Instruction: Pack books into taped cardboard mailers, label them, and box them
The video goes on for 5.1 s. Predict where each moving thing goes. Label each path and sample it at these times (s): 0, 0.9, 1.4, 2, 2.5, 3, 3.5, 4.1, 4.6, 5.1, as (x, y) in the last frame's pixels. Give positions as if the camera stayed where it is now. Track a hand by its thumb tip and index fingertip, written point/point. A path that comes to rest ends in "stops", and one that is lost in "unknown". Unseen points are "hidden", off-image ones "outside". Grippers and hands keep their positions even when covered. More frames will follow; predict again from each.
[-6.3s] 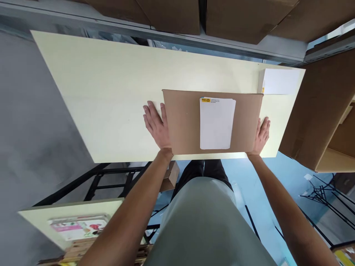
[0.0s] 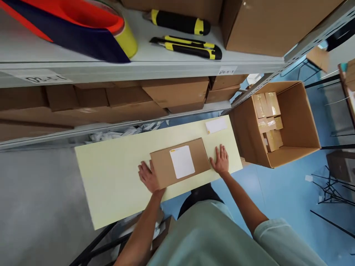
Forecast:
white shipping label with yellow logo: (216, 125) (216, 125) (216, 125) (216, 125) (210, 128) (229, 121) (245, 133) (200, 153) (186, 177) (213, 199)
right hand: (211, 157)/(216, 147) (211, 158)/(216, 147) (211, 158)/(215, 148) (210, 135)/(205, 133) (216, 126)/(213, 126) (241, 124)/(238, 125) (256, 137)/(250, 137) (206, 178)/(200, 180) (214, 187)/(210, 175) (239, 230)/(232, 215)

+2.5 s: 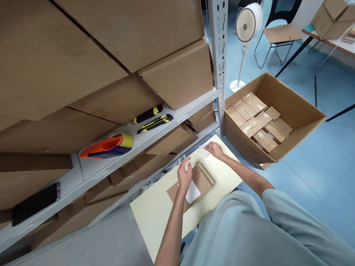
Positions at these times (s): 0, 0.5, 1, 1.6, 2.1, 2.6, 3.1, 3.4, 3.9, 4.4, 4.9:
white shipping label with yellow logo: (206, 150) (219, 137) (237, 139) (193, 178) (182, 201) (198, 212) (193, 193) (194, 193) (190, 211) (189, 218) (179, 223)
left hand: (189, 162)/(190, 158) (215, 150)/(214, 143) (217, 149)/(215, 141) (192, 198)/(198, 195) (182, 224)/(190, 213) (169, 229)/(182, 224) (183, 265)/(189, 251) (186, 263)/(190, 252) (190, 250)/(193, 248) (194, 248)/(198, 249) (174, 265)/(176, 265)
right hand: (206, 148)/(205, 148) (227, 135)/(226, 137) (244, 140)/(241, 141) (198, 197)/(196, 199) (188, 204)/(188, 196) (202, 229)/(210, 220) (195, 231)/(210, 220) (195, 231)/(209, 221) (193, 226)/(193, 208) (194, 247)/(196, 246) (187, 231)/(190, 232)

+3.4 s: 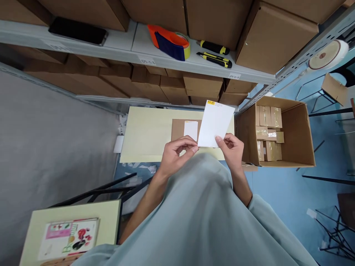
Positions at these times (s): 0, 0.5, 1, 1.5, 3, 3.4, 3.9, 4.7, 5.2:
white shipping label with yellow logo: (215, 124) (201, 134) (195, 139) (179, 140) (142, 146) (140, 135) (169, 138) (191, 140) (188, 139)
left hand: (199, 147)/(197, 149) (199, 147)/(198, 150) (198, 151)/(198, 154) (167, 155)/(168, 157) (85, 104)/(92, 108) (98, 135)/(119, 140) (150, 133)/(152, 139) (184, 136)/(183, 140) (183, 135)/(181, 140)
right hand: (216, 136)/(218, 144) (207, 138)/(211, 131) (199, 149)/(199, 151) (192, 142)/(193, 145) (119, 154)/(123, 158) (118, 153)/(118, 154) (150, 158)/(148, 158) (198, 137)/(199, 141) (193, 140)/(194, 141)

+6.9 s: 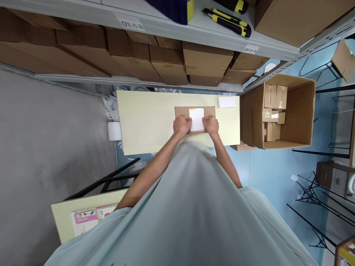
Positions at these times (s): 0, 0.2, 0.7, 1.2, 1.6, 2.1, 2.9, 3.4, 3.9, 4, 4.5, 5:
brown taped cardboard mailer: (195, 119) (195, 119) (195, 119) (195, 119) (195, 119) (195, 119) (195, 119) (195, 119) (195, 119) (196, 121) (188, 123) (179, 125)
white shipping label with yellow logo: (196, 120) (197, 120) (197, 120) (197, 120) (197, 120) (197, 120) (196, 120) (195, 120) (195, 120) (197, 120) (185, 138) (191, 136)
left hand: (190, 119)/(191, 122) (190, 119)/(191, 122) (190, 119)/(191, 122) (192, 127)/(189, 122) (192, 132)/(189, 123) (192, 117)/(188, 122) (192, 126)/(190, 123) (186, 126)/(186, 128) (178, 129)/(179, 123) (183, 136)/(182, 128) (166, 121)/(165, 114) (161, 127)/(156, 117)
right hand: (204, 118)/(203, 122) (204, 119)/(203, 122) (204, 119)/(203, 122) (204, 125)/(204, 122) (203, 131)/(204, 124) (200, 117)/(204, 121) (201, 125)/(203, 121) (193, 126)/(193, 127) (213, 124)/(216, 121) (212, 130)/(217, 126) (210, 120)/(210, 115) (200, 125)/(201, 120)

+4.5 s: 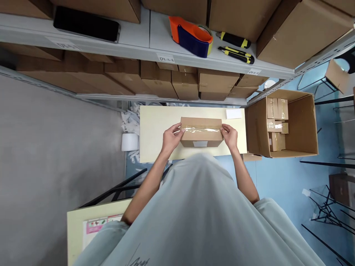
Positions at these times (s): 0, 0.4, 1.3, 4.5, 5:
brown taped cardboard mailer: (201, 132) (193, 133) (214, 146) (320, 138) (312, 116)
white shipping label with yellow logo: (200, 143) (206, 142) (218, 138) hidden hidden
left hand: (184, 130)/(182, 124) (178, 135)/(173, 126) (193, 136)/(195, 139) (315, 131)/(314, 124) unknown
right hand: (221, 128)/(221, 124) (211, 133)/(212, 129) (238, 153)/(231, 160) (328, 151)/(321, 146) (311, 125)/(309, 124)

